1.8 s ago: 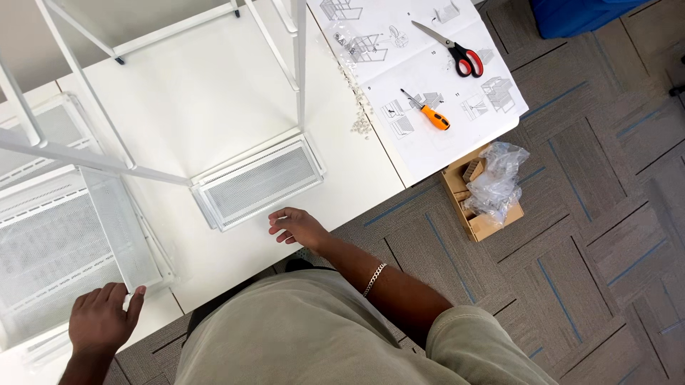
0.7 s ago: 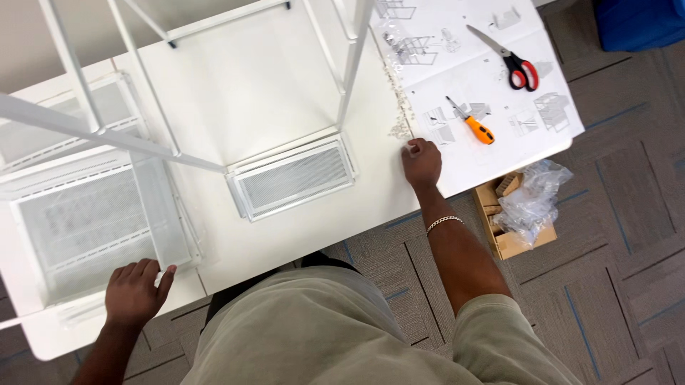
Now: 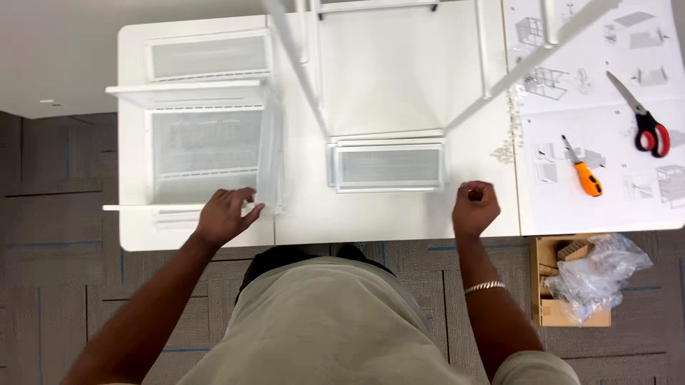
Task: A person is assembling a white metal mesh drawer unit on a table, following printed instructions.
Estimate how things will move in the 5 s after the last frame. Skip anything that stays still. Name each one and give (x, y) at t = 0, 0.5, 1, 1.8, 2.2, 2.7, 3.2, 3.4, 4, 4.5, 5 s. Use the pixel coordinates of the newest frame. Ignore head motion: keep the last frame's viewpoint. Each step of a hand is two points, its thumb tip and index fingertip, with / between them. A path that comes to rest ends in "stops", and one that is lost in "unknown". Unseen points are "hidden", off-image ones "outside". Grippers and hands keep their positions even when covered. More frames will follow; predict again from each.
white folding mesh drawer: (205, 148) (180, 153) (108, 193) (142, 212) (146, 211) (155, 209) (141, 200) (138, 186) (187, 131) (217, 134) (218, 140)
left hand: (260, 206)/(252, 193) (246, 190)/(245, 183) (200, 180)/(199, 162) (212, 180)/(217, 166) (212, 175)/(222, 159) (221, 178)/(228, 162) (211, 186)/(219, 170) (200, 184)/(207, 168) (243, 144)/(243, 135) (259, 157)/(261, 151) (267, 164)/(269, 159)
right hand: (465, 187)/(467, 187) (302, 208)/(297, 202) (227, 165)/(231, 155) (220, 171)/(219, 162) (221, 164)/(222, 152) (229, 171)/(227, 167) (302, 172)/(307, 164) (334, 193)/(338, 191) (494, 201)/(496, 201) (518, 168)/(520, 164) (514, 171)/(527, 159)

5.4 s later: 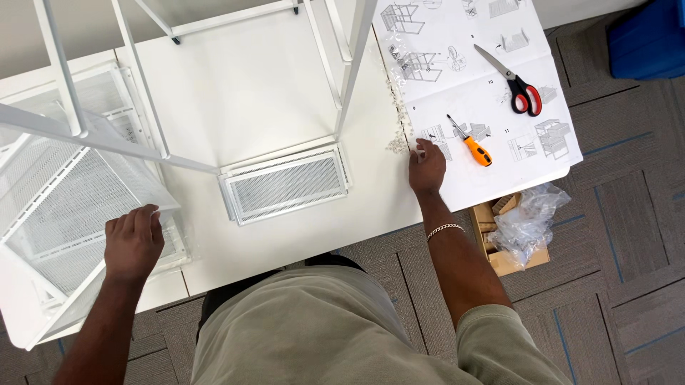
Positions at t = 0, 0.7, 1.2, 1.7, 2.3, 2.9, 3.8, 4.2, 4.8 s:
white folding mesh drawer: (75, 203) (71, 207) (72, 208) (72, 207) (20, 210) outside outside outside outside
small white plastic fastener: hidden hidden hidden (416, 154) (283, 175) (6, 219) (31, 214) (59, 205) (48, 206)
left hand: (153, 213)/(154, 210) (153, 219)/(154, 215) (152, 218)/(154, 215) (153, 217)/(153, 214) (108, 214)/(101, 205) outside (60, 220)/(31, 188) (41, 228)/(37, 209) (10, 228)/(23, 210)
right hand: (415, 152)/(417, 140) (409, 147)/(407, 147) (428, 143)/(426, 142) (420, 151)/(419, 149) (336, 193)/(338, 197) (10, 225)/(5, 216) (38, 213)/(37, 207) (64, 209)/(66, 203) (47, 210)/(56, 202)

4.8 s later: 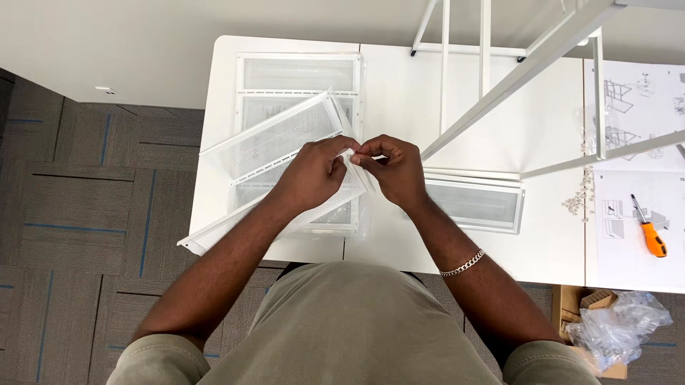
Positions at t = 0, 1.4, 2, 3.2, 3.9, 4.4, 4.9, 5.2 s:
white folding mesh drawer: (280, 171) (283, 177) (282, 177) (284, 184) stops
left hand: (339, 162)/(357, 152) (357, 164)/(368, 161) (342, 153)/(345, 153) (348, 163)/(344, 162) (340, 157)/(340, 161) (341, 166)/(346, 169) (347, 171)/(344, 172) (340, 163)/(345, 165)
right hand: (352, 157)/(359, 153) (364, 165)/(365, 164) (352, 172)/(359, 162) (351, 178)/(355, 168) stops

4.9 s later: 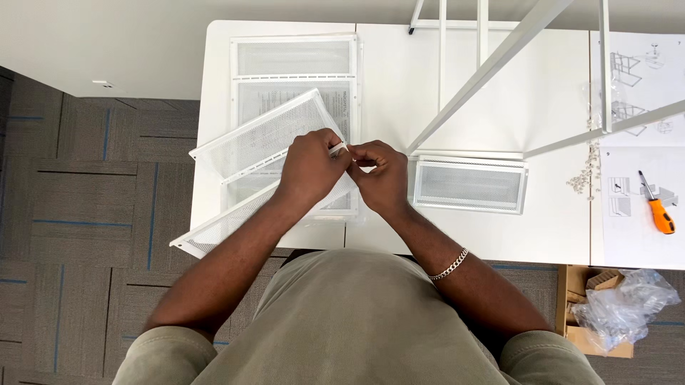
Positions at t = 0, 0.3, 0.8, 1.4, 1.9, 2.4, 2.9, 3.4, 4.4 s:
white folding mesh drawer: (276, 171) (280, 171) (279, 175) (278, 171) (277, 169) (277, 168) (276, 169) (277, 170) (290, 170)
left hand: (344, 153)/(341, 154) (337, 145)/(342, 147) (337, 153)/(336, 151) (335, 145)/(335, 148) (331, 144)/(334, 148) (331, 145)/(330, 146) (333, 150)/(331, 148) (332, 155)/(331, 149) (360, 164)/(354, 154)
right hand: (343, 159)/(346, 150) (345, 162)/(347, 151) (339, 165)/(340, 153) (340, 161)/(342, 150) (338, 161)/(339, 149) (338, 158)/(339, 147) (336, 162)/(340, 147) (338, 164)/(342, 150) (365, 175)/(369, 162)

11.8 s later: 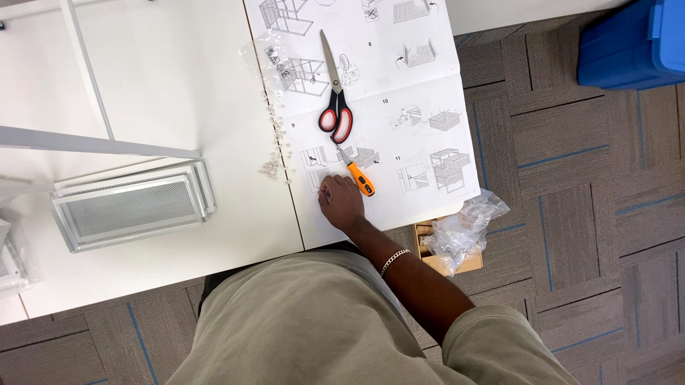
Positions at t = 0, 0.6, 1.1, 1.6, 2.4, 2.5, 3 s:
right hand: (323, 192)/(324, 192) (323, 191)/(325, 190) (312, 197)/(312, 198) (190, 249)/(190, 249) (284, 156)/(281, 151) (283, 156)/(281, 152) (289, 149)/(292, 146)

